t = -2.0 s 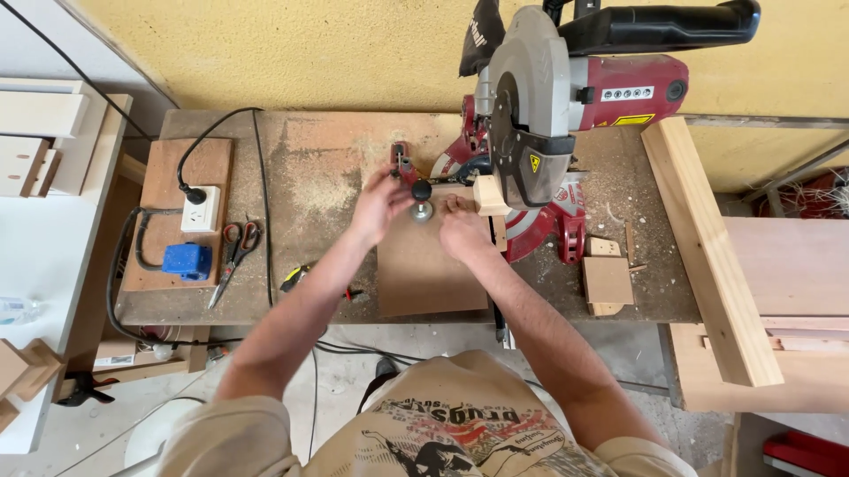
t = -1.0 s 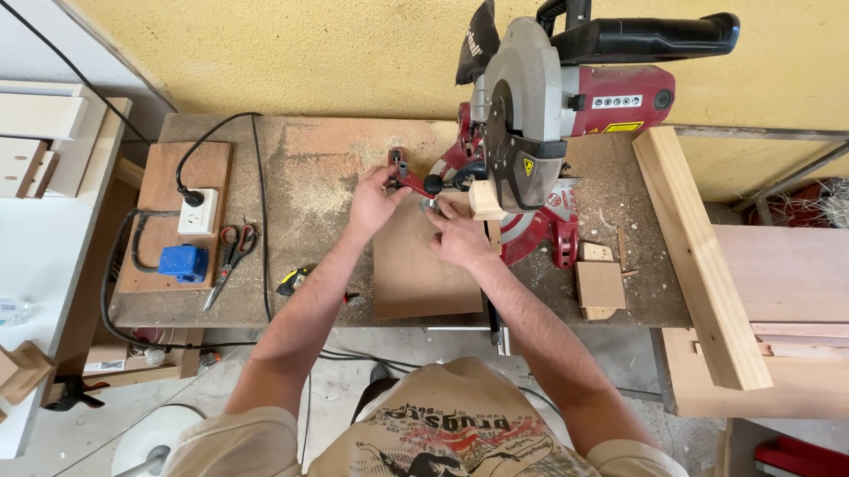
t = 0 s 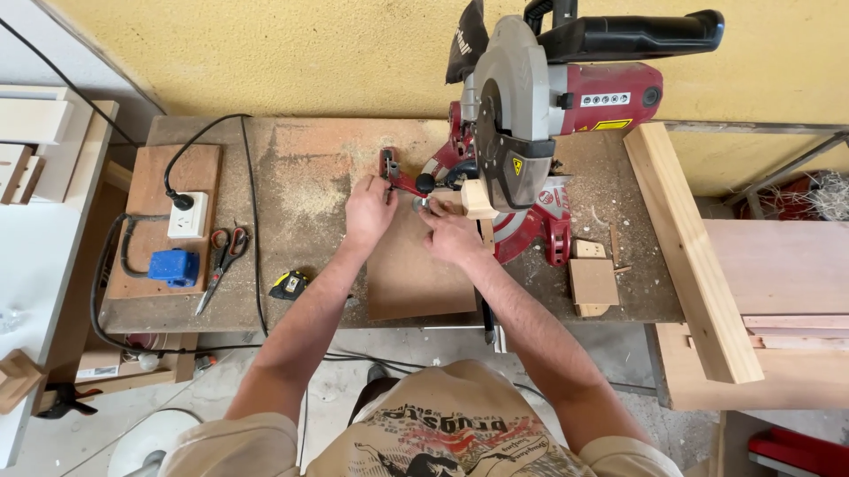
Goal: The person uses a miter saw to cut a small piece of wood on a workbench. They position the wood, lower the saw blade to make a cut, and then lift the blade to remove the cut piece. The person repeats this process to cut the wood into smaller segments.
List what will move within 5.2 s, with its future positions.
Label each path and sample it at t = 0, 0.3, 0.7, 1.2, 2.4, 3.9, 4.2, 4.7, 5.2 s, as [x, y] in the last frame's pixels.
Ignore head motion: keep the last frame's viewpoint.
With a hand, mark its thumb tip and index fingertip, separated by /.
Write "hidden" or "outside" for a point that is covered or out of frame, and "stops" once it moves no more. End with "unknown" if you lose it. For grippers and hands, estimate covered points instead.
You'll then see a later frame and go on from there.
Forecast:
left hand: [394, 194]/[388, 189] [394, 196]/[385, 192] [395, 194]/[382, 193] [429, 249]/[417, 220] [421, 255]/[413, 222] [424, 246]/[420, 222] [436, 239]/[433, 229] [471, 223]/[458, 180] [472, 220]/[472, 193]
right hand: [430, 238]/[418, 210] [429, 239]/[417, 210] [428, 237]/[416, 209] [424, 234]/[431, 236] [407, 183]/[429, 172] [495, 220]/[500, 212] stops

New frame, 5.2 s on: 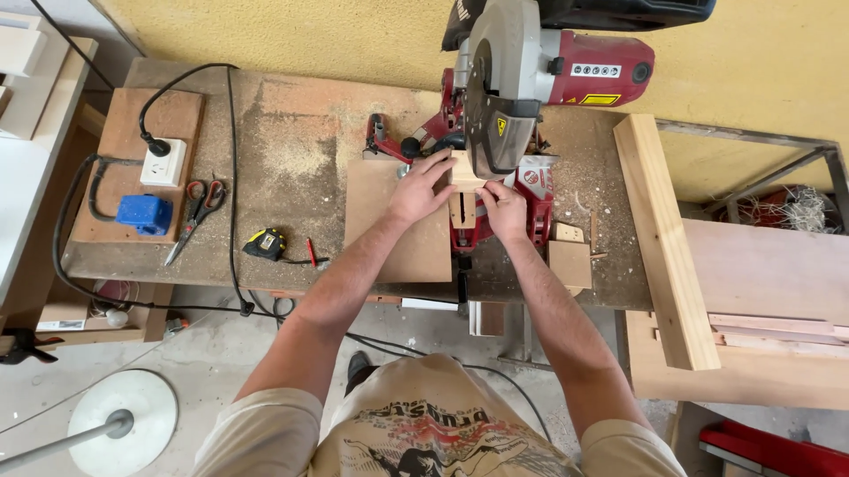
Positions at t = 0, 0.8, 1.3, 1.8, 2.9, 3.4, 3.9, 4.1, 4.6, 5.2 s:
red and grey miter saw: [515, 87] [515, 87] [517, 103] [495, 130] [497, 130] [499, 134] [499, 135] [497, 135] [496, 141] [493, 144]
right hand: [475, 190]/[481, 186] [515, 170]/[521, 167] [573, 55]/[612, 50] [562, 147]/[570, 134] [545, 142]/[573, 124] [557, 160]/[574, 139] [556, 163]/[574, 145] [555, 170]/[572, 147] [551, 183]/[567, 151] [542, 190]/[558, 168]

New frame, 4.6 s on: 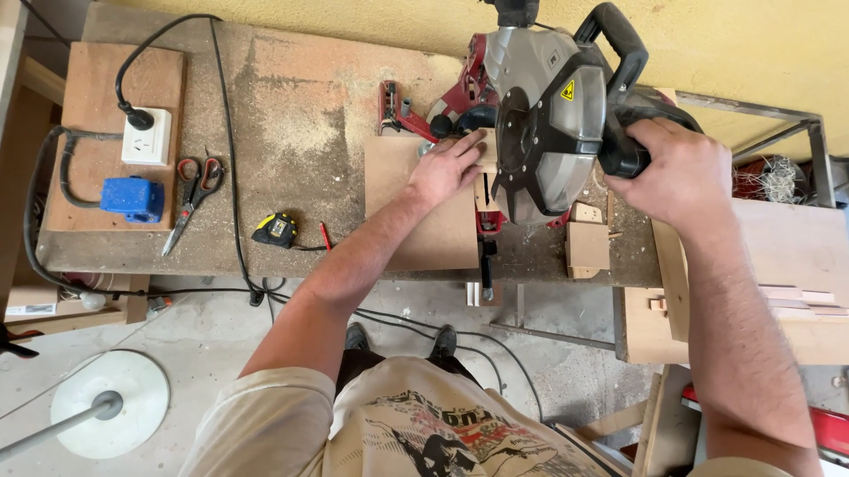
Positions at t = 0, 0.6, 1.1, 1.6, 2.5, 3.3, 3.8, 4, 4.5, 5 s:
red and grey miter saw: [549, 122] [547, 126] [541, 134] [539, 138] [535, 149] stops
right hand: [607, 171]/[627, 137] [597, 178]/[618, 155] [590, 190]/[607, 171] [584, 203]/[599, 186] [566, 215]/[575, 189] [571, 208]/[577, 193] stops

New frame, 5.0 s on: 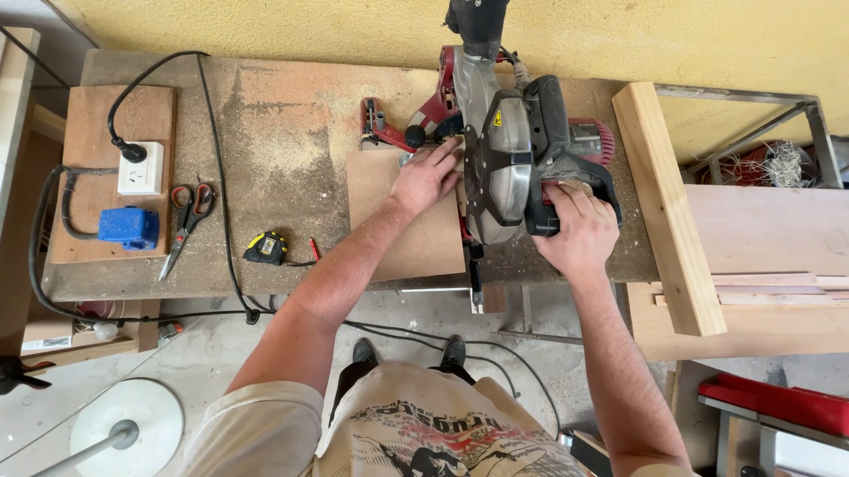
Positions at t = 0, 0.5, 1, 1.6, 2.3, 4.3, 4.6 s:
red and grey miter saw: [504, 150] [504, 150] [506, 149] [517, 133] [544, 86] hidden [538, 67]
small pale wood block: [459, 154] [459, 155] [460, 154] [463, 155] [461, 153] [283, 200] [283, 200]
left hand: [458, 173]/[461, 153] [458, 172]/[462, 152] [459, 173]/[462, 153] [461, 172]/[461, 154] [474, 178]/[465, 155] [468, 171]/[470, 129] [464, 171]/[473, 131]
right hand: [542, 205]/[544, 189] [541, 205]/[545, 190] [542, 205]/[545, 189] [566, 183]/[575, 152] [602, 47]/[625, 31] unknown

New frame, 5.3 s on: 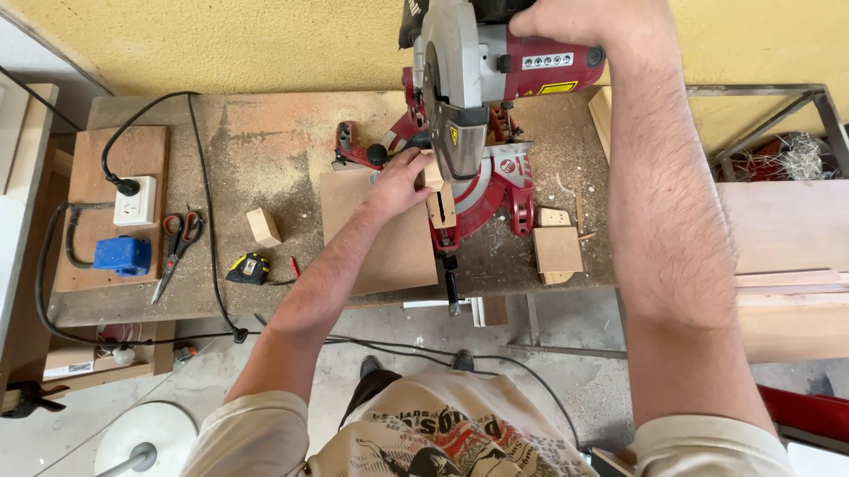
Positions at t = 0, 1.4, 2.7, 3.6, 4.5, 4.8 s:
red and grey miter saw: [464, 87] [461, 96] [448, 123] stops
left hand: [430, 191]/[432, 157] [423, 184]/[427, 170] stops
right hand: [516, 30]/[538, 47] [518, 24]/[553, 24] [502, 133]/[515, 110] [505, 122]/[513, 92] [502, 133]/[521, 117] [503, 135]/[520, 119]

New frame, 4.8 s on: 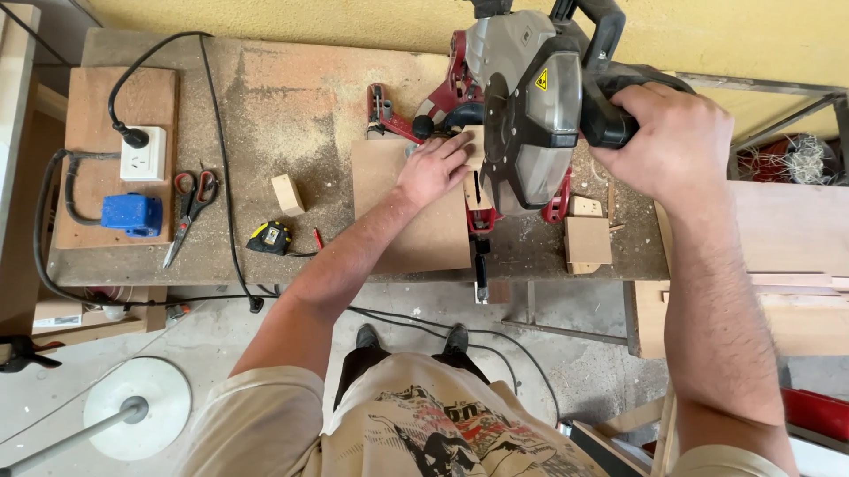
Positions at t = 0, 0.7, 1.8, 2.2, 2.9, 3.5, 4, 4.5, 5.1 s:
red and grey miter saw: [533, 109] [530, 112] [533, 106] [531, 110] [531, 112] [529, 116] [528, 124] stops
right hand: [593, 129]/[613, 113] [591, 135]/[609, 118] [595, 121]/[616, 106] [595, 141]/[611, 121] [588, 139]/[607, 128] [588, 158]/[606, 137] [584, 170]/[596, 151] [578, 173]/[594, 155] [577, 180]/[590, 161]

